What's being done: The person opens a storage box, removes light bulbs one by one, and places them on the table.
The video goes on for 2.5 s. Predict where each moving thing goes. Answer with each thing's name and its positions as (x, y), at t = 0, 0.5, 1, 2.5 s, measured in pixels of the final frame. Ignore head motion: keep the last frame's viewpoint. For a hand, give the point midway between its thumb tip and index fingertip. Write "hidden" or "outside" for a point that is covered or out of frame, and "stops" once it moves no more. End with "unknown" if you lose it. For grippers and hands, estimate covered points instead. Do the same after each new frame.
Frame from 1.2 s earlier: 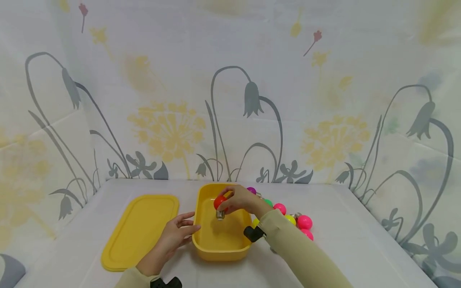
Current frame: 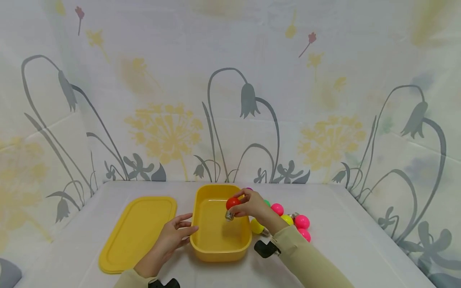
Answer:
red light bulb: (233, 206) (239, 205) (249, 207) (304, 217)
left hand: (198, 220) (198, 220) (198, 220) (178, 217)
right hand: (233, 203) (240, 202) (249, 204) (305, 213)

